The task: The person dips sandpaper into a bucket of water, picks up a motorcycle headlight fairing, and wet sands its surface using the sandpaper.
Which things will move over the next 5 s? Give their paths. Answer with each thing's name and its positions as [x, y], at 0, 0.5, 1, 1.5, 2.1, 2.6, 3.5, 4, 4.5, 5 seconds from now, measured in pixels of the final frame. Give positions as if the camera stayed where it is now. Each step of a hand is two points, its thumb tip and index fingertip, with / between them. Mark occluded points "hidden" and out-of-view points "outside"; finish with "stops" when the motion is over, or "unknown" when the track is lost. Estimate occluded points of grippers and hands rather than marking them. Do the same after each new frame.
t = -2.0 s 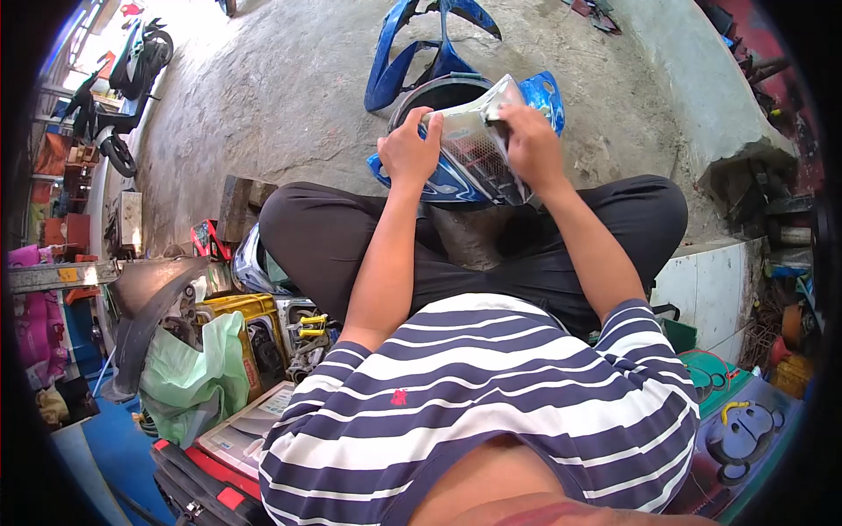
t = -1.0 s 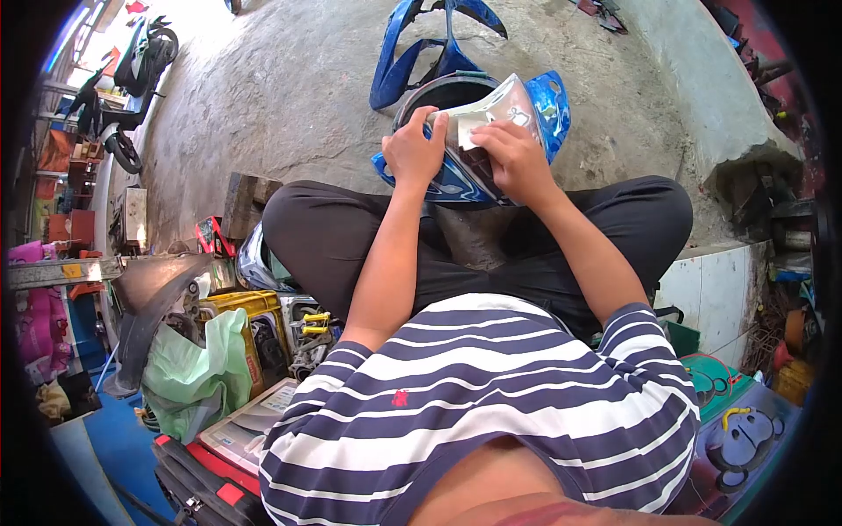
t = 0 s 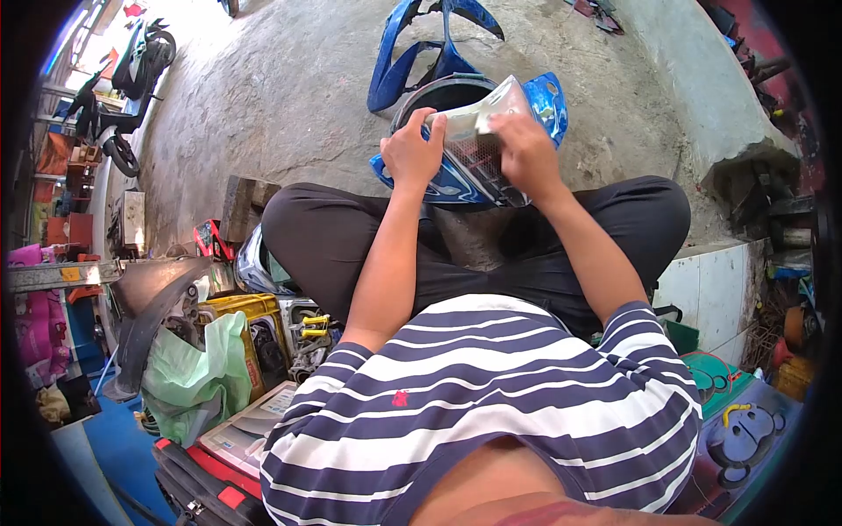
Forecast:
small piece of sandpaper: [485, 124] [464, 144] [484, 124] [507, 109] [483, 128] [478, 130] [467, 139] [467, 137] [491, 114] [508, 106]
right hand: [502, 142]/[492, 126] [492, 153]/[477, 140] [501, 142]/[491, 125] [516, 130]/[508, 115] [506, 141]/[492, 126] [501, 142]/[488, 126] [495, 150]/[479, 134] [497, 149]/[480, 135] [511, 133]/[498, 117] [518, 128]/[509, 113]

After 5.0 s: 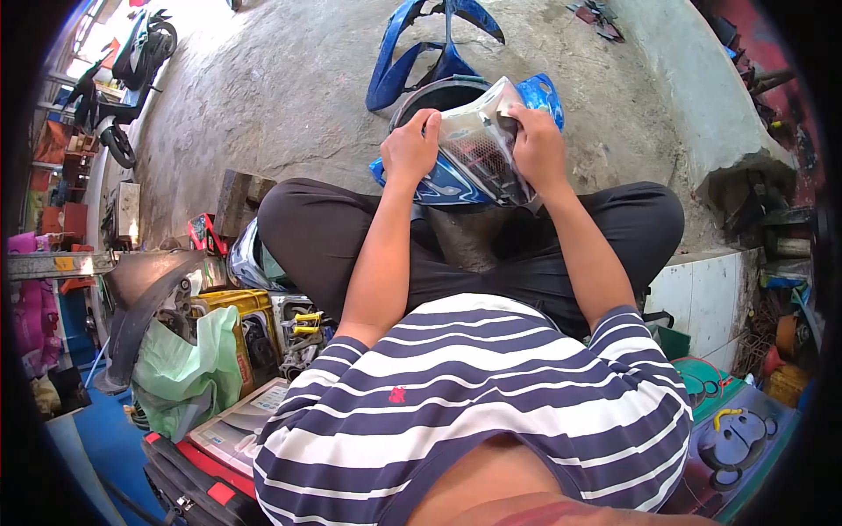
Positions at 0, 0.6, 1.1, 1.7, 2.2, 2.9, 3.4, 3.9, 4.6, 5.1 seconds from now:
small piece of sandpaper: [507, 109] [470, 142] [473, 131] [493, 120] [472, 133] [502, 111] [482, 127] [468, 137] [494, 116] [478, 128]
right hand: [516, 131]/[507, 115] [498, 150]/[483, 136] [496, 147]/[482, 133] [510, 137]/[499, 122] [498, 148]/[482, 135] [517, 131]/[505, 116] [503, 144]/[490, 127] [488, 153]/[476, 138] [509, 133]/[502, 118] [496, 146]/[487, 132]

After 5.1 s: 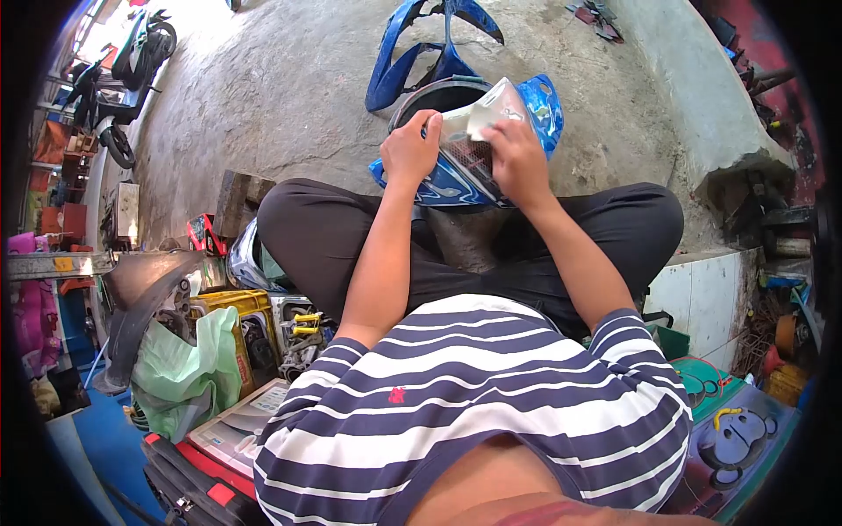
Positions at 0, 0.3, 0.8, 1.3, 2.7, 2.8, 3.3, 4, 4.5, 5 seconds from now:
small piece of sandpaper: [478, 129] [498, 112] [471, 132] [466, 131] [503, 104] [500, 107] [478, 126] [505, 107] [476, 124] [466, 130]
right hand: [496, 146]/[487, 133] [510, 132]/[504, 116] [493, 144]/[481, 131] [491, 144]/[481, 130] [518, 124]/[510, 110] [512, 130]/[504, 117] [502, 136]/[492, 125] [516, 130]/[507, 114] [500, 142]/[489, 125] [495, 142]/[484, 126]

